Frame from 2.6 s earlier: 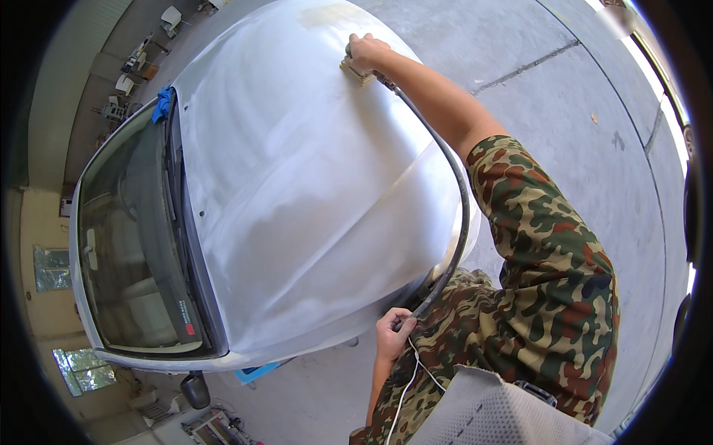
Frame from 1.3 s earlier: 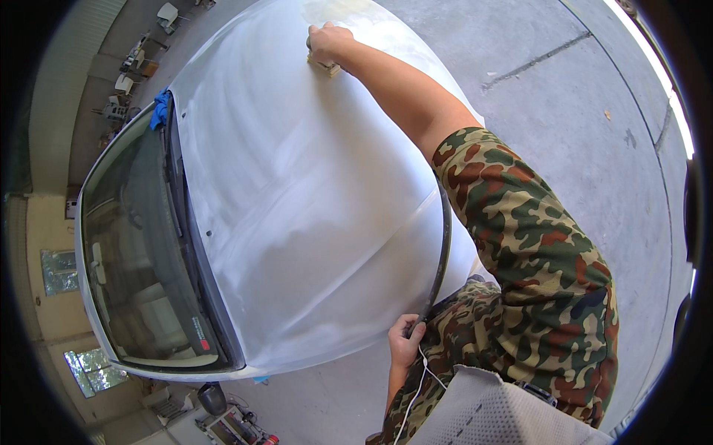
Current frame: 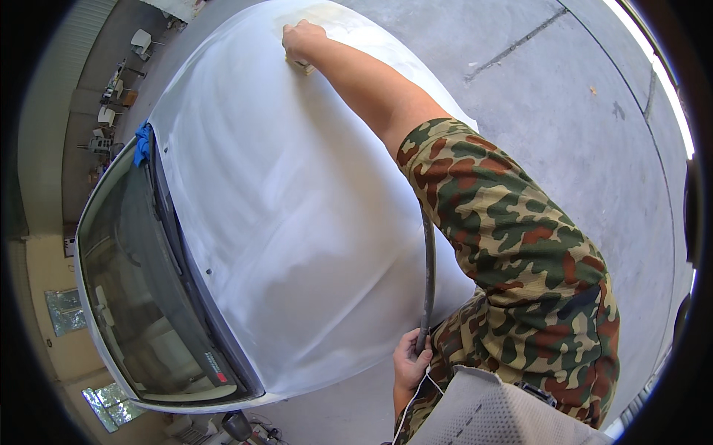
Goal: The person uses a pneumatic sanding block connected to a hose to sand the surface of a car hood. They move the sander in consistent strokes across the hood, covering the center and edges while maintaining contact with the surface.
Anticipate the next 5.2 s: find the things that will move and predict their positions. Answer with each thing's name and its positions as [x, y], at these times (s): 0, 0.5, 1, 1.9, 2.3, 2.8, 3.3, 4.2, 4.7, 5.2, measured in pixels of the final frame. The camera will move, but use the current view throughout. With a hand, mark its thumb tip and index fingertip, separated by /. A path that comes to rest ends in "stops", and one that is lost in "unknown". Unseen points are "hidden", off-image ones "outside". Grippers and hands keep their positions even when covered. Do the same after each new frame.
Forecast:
pneumatic sanding block: [297, 60] [330, 36] [370, 38] [319, 38] [349, 51] [392, 133] [383, 85] [401, 96] [427, 88] [389, 111]
gray air hose: [430, 250] [412, 196] [435, 185] [421, 197] [457, 196] [505, 247] [489, 230] [494, 238] [496, 243] [497, 232]
left hand: [433, 349]/[422, 328] [421, 350]/[421, 336] [401, 341]/[401, 330] [415, 348]/[412, 335] [400, 340]/[395, 327] [401, 341]/[397, 328] [401, 342]/[398, 329] [390, 322]/[390, 310] [382, 327]/[379, 315] [388, 329]/[383, 315]
right hand: [292, 48]/[291, 34] [320, 26]/[326, 13] [358, 33]/[376, 14] [316, 29]/[318, 12] [343, 51]/[348, 29] [394, 139]/[388, 112] [379, 87]/[380, 63] [399, 97]/[401, 73] [422, 84]/[431, 66] [390, 112]/[390, 88]

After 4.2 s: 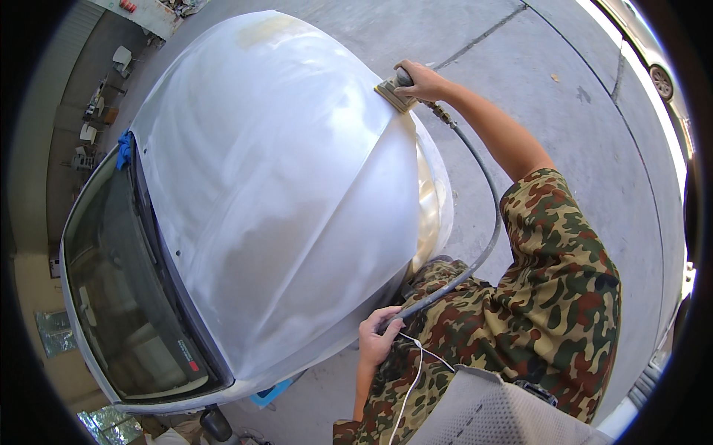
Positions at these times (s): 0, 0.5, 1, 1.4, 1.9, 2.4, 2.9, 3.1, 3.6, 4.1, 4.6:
pneumatic sanding block: [397, 91] [422, 83] [387, 107] [332, 164] [372, 131] [350, 170] [265, 276] [253, 304] [285, 234] [393, 114] [367, 131]
gray air hose: [496, 231] [498, 236] [501, 227] [497, 260] [497, 226] [486, 232] [453, 268] [442, 275] [480, 262] [509, 234] [518, 256]
left hand: [398, 319]/[397, 308] [391, 326]/[387, 313] [398, 327]/[392, 313] [407, 325]/[400, 309] [411, 320]/[404, 306] [415, 313]/[410, 301] [423, 317]/[413, 304] [426, 324]/[415, 311] [430, 319]/[420, 307] [437, 318]/[431, 306] [438, 321]/[434, 309]
right hand: [395, 92]/[396, 68] [417, 79]/[426, 61] [388, 108]/[387, 83] [343, 175]/[322, 151] [378, 134]/[366, 108] [357, 172]/[337, 149] [279, 273]/[252, 270] [264, 299]/[239, 300] [296, 237]/[268, 225] [392, 113]/[390, 85] [367, 133]/[357, 104]

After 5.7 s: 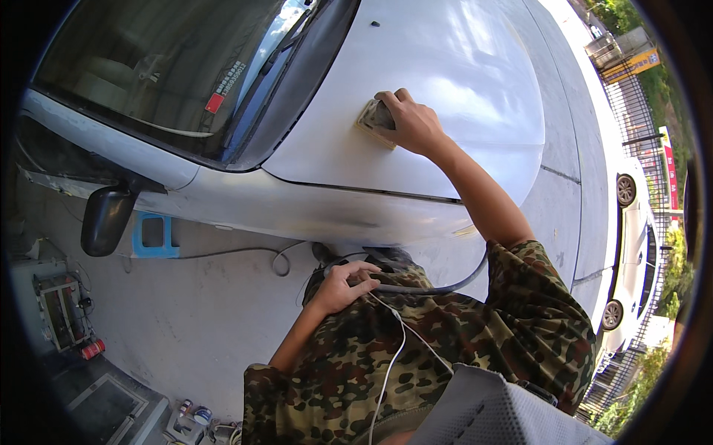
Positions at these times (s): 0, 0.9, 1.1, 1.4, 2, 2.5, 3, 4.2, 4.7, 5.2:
pneumatic sanding block: [378, 120] [451, 125] [413, 127] [361, 128] [430, 119] [369, 126] [353, 131] [317, 133] [470, 111] [474, 108]
gray air hose: [462, 283] [478, 289] [470, 287] [461, 287] [471, 293] [465, 289] [462, 292] [442, 297] [497, 273] [503, 261]
left hand: [377, 284]/[377, 271] [390, 284]/[392, 275] [388, 284]/[390, 274] [384, 285]/[385, 274] [380, 281]/[379, 276] [388, 283]/[383, 282] [387, 287]/[382, 288] [385, 288]/[381, 289] [388, 286]/[385, 288] [391, 280]/[388, 281]
right hand: [380, 130]/[381, 99] [452, 126]/[463, 105] [413, 133]/[420, 107] [364, 140]/[362, 109] [428, 123]/[438, 97] [371, 134]/[371, 102] [356, 141]/[353, 108] [328, 143]/[322, 112] [469, 108]/[484, 97] [474, 106]/[488, 91]

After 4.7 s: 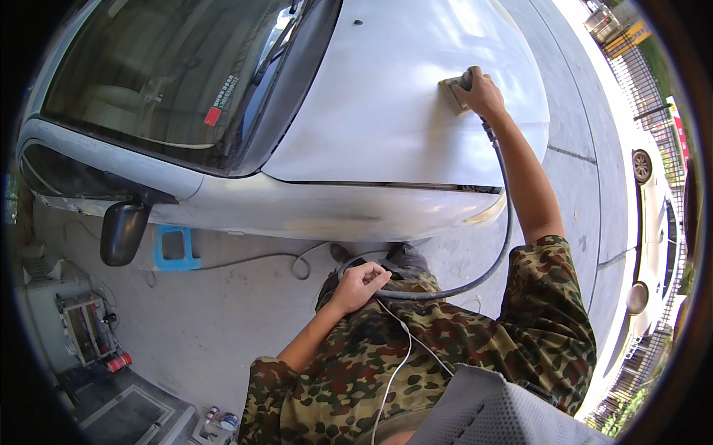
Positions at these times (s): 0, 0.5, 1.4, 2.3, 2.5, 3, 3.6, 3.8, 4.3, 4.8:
pneumatic sanding block: [457, 91] [461, 88] [339, 74] [336, 24] [341, 21] [353, 75] [362, 39] [384, 40] [418, 44] [367, 32]
gray air hose: [501, 256] [507, 242] [460, 252] [432, 179] [431, 169] [450, 257] [439, 244] [439, 242] [448, 244] [430, 244]
left hand: [386, 276]/[385, 278] [390, 269]/[388, 271] [372, 272]/[372, 274] [342, 258]/[347, 263] [341, 258]/[346, 262] [362, 254]/[362, 257] [369, 257]/[371, 260] [364, 255]/[365, 259] [371, 251]/[373, 256] [365, 257]/[368, 262]
right hand: [455, 88]/[470, 75] [460, 85]/[473, 68] [336, 77]/[337, 49] [327, 21]/[341, 4] [333, 17]/[348, 2] [353, 82]/[352, 56] [358, 40]/[366, 24] [380, 38]/[389, 25] [419, 36]/[427, 27] [362, 28]/[372, 17]

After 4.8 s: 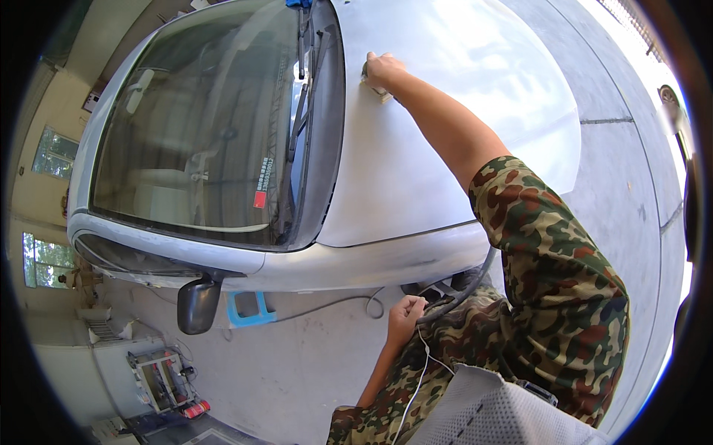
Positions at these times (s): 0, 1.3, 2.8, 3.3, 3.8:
pneumatic sanding block: [373, 81] [543, 94] [370, 118] [429, 98] [511, 108]
gray air hose: [479, 278] [540, 254] [485, 278] [507, 273] [530, 243]
left hand: [421, 301]/[425, 304] [459, 274]/[459, 277] [432, 281]/[434, 285] [450, 271]/[449, 274] [440, 270]/[439, 273]
right hand: [367, 79]/[373, 63] [540, 86]/[554, 83] [370, 122]/[368, 102] [429, 100]/[430, 82] [510, 102]/[522, 96]

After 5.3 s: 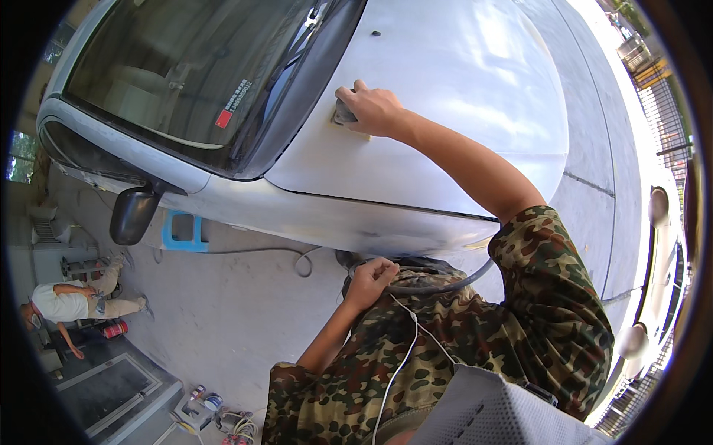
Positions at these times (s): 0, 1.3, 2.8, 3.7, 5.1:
pneumatic sanding block: [348, 116] [502, 110] [449, 72] [514, 97] [385, 35]
gray air hose: [468, 280] [525, 243] [497, 260] [530, 231] [472, 256]
left hand: [396, 269]/[395, 272] [424, 252]/[422, 256] [428, 250]/[426, 257] [426, 253]/[424, 258] [411, 262]/[414, 265]
right hand: [353, 125]/[344, 97] [501, 110]/[511, 100] [445, 70]/[455, 58] [513, 91]/[525, 90] [387, 30]/[388, 18]

